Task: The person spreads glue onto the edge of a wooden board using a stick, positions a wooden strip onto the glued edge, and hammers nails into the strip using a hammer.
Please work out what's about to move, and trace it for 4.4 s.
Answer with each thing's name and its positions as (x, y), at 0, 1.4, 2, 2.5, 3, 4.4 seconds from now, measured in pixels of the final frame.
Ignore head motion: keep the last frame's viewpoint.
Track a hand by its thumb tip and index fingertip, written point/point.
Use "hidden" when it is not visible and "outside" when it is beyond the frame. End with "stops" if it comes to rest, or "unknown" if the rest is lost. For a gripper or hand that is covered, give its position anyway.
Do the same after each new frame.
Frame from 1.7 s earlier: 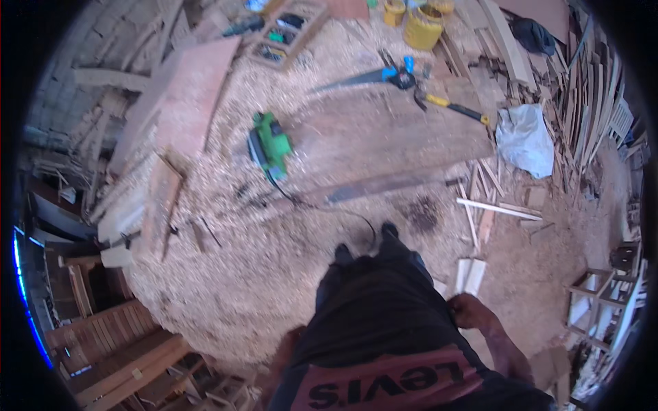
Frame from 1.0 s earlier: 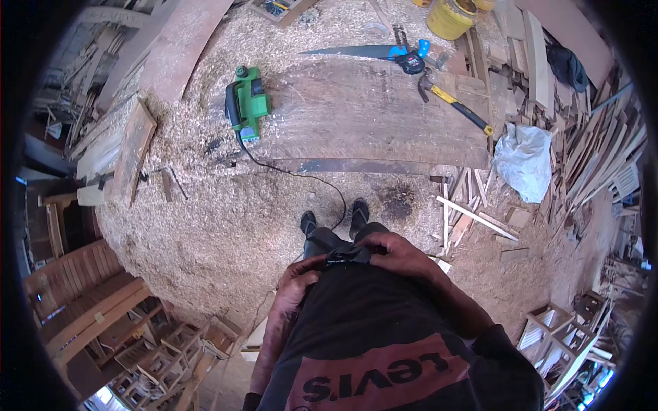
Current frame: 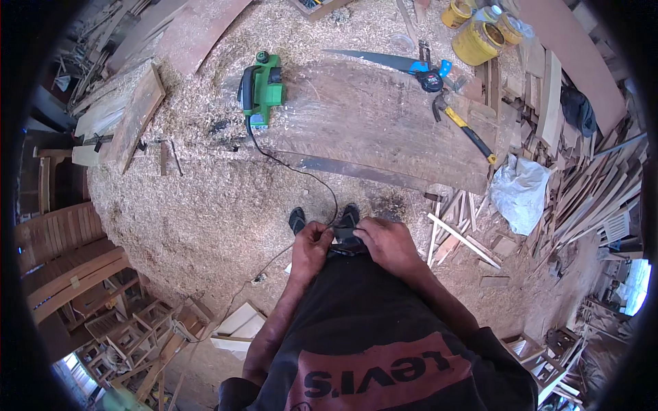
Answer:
left hand: (329, 231)/(329, 234) (360, 205)/(356, 204) (353, 224)/(349, 224) (301, 240)/(301, 243) (314, 270)/(318, 269) (326, 250)/(328, 244)
right hand: (357, 237)/(358, 228) (350, 220)/(347, 220) (352, 218)/(349, 236) (365, 214)/(352, 227) (359, 210)/(353, 227) (361, 208)/(350, 223)

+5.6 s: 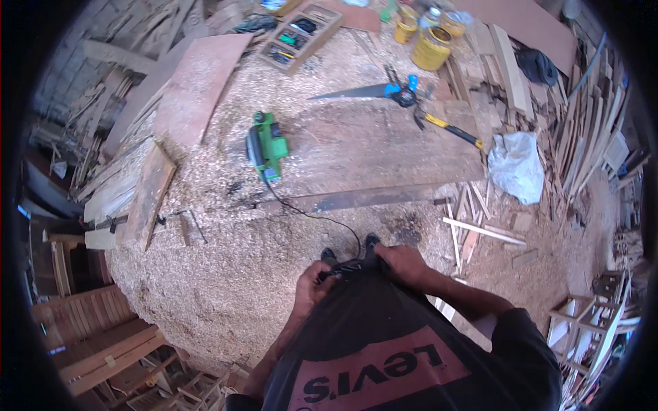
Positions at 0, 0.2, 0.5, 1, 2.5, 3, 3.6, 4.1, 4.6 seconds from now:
left hand: (335, 273)/(330, 273) (328, 278)/(324, 278) (311, 282)/(319, 276) (309, 281)/(310, 276) (304, 273)/(307, 264) (309, 272)/(311, 262) (303, 275)/(308, 268) (311, 265)/(316, 256) (332, 260)/(337, 254)
right hand: (382, 264)/(378, 254) (371, 255)/(367, 246) (370, 265)/(360, 251) (365, 293)/(356, 284) (380, 316)/(378, 309) (380, 292)/(378, 280) (376, 288)/(369, 284) (352, 245)/(354, 239) (351, 266)/(343, 256)

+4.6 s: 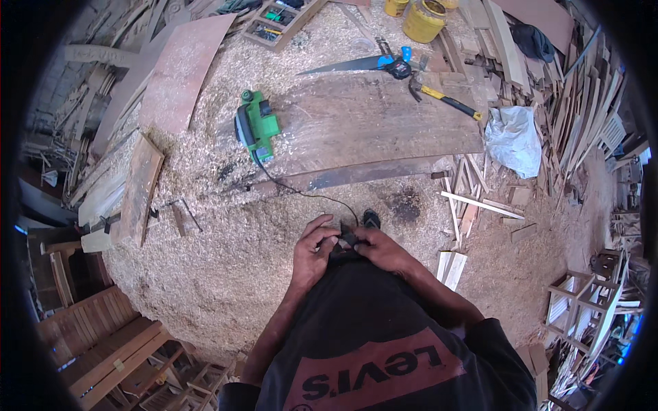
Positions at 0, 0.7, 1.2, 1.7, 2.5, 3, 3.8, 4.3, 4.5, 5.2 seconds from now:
small pinkish plywood sheet: (185, 70) (185, 70) (185, 70) (185, 70) (185, 70) (185, 70) (185, 70) (185, 75) (178, 77) outside
wooden compartment tray: (283, 18) (283, 18) (283, 18) (283, 18) (283, 18) (283, 18) (285, 18) (323, 1) outside outside
left hand: (333, 240)/(337, 233) (362, 226)/(354, 213) (375, 225)/(374, 207) (353, 209)/(355, 214) (309, 237)/(318, 224) (296, 234)/(300, 221) (202, 137)/(205, 136) (181, 127)/(191, 124) (174, 129)/(177, 124) (249, 50)/(250, 50)
right hand: (352, 244)/(344, 234) (370, 213)/(374, 213) (376, 207)/(371, 205) (365, 210)/(362, 203) (326, 222)/(336, 218) (327, 177)/(336, 181) (305, 24)/(301, 33) (338, 13)/(329, 18) (338, 6)/(329, 10) (323, 9)/(327, 19)

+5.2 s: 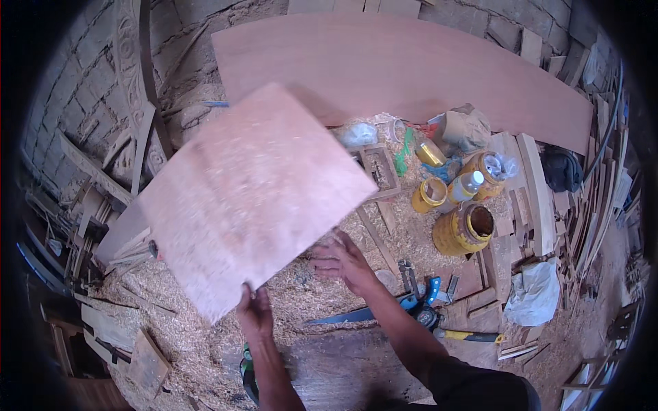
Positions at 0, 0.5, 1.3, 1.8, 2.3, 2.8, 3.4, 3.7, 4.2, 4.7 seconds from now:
green electric planer: (249, 375) (249, 375) (249, 375) (253, 381) (318, 394) (369, 389) (401, 386) (423, 380) outside outside
thick brown wooden board: (148, 364) (148, 364) (148, 364) (148, 364) (151, 363) (170, 404) outside outside (292, 387) (228, 401)
small pinkish plywood sheet: (252, 197) (294, 183) (299, 178) stops
left hand: (241, 288)/(243, 280) (298, 235)/(307, 237) (259, 378)/(245, 367) (210, 406)/(199, 408) (164, 363)/(167, 357) (172, 408)/(171, 401) outside outside (322, 383)/(317, 385) outside
right hand: (330, 238)/(335, 231) (376, 213)/(371, 213) (299, 353)/(302, 349) (265, 358)/(267, 359) (337, 380)/(343, 381) (389, 380)/(395, 381) (405, 370)/(409, 368) (428, 368)/(431, 363) (418, 387)/(418, 390) (233, 382)/(236, 384)

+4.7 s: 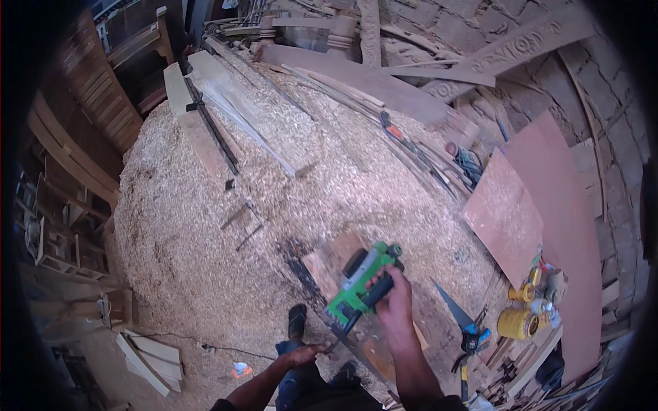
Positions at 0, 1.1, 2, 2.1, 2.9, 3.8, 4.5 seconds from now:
green electric planer: (364, 284) (319, 147) stops
thick brown wooden board: (344, 269) (380, 297) (414, 345) (411, 344) (431, 395) (442, 400) (431, 375)
left hand: (327, 340)/(332, 346) (307, 273)/(299, 262) (364, 270)/(355, 254) (371, 285)/(362, 268) (366, 342)/(381, 339) (360, 341)/(381, 335) (385, 342)/(408, 333)
right hand: (392, 264)/(386, 266) (312, 214)/(326, 205) (416, 371)/(408, 368) (417, 370)/(409, 366) outside/(434, 388) (430, 403)/(445, 385) (460, 395)/(470, 376)

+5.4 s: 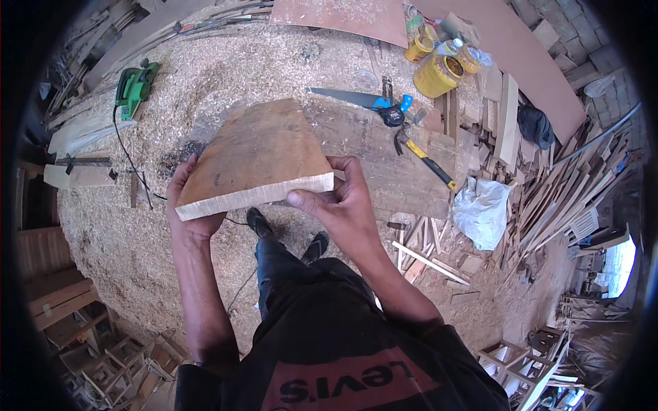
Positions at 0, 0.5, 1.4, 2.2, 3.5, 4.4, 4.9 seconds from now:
thick brown wooden board: (259, 159) (249, 149) (280, 128) (335, 148) stops
small pinkish plywood sheet: (341, 15) (341, 15) (341, 15) (341, 15) (263, 1) (235, 16) (235, 16)
left hand: (194, 158)/(215, 150) (197, 188)/(196, 164) (231, 161)/(232, 144) (314, 171)/(318, 162) (212, 52)/(218, 48) (324, 25)/(324, 22) (346, 21)/(357, 10)
right hand: (295, 193)/(325, 162) (308, 244)/(318, 227) (362, 177)/(369, 170) (406, 56)/(407, 49) (425, 62)/(426, 63) (423, 60)/(429, 64) (422, 64)/(423, 64)

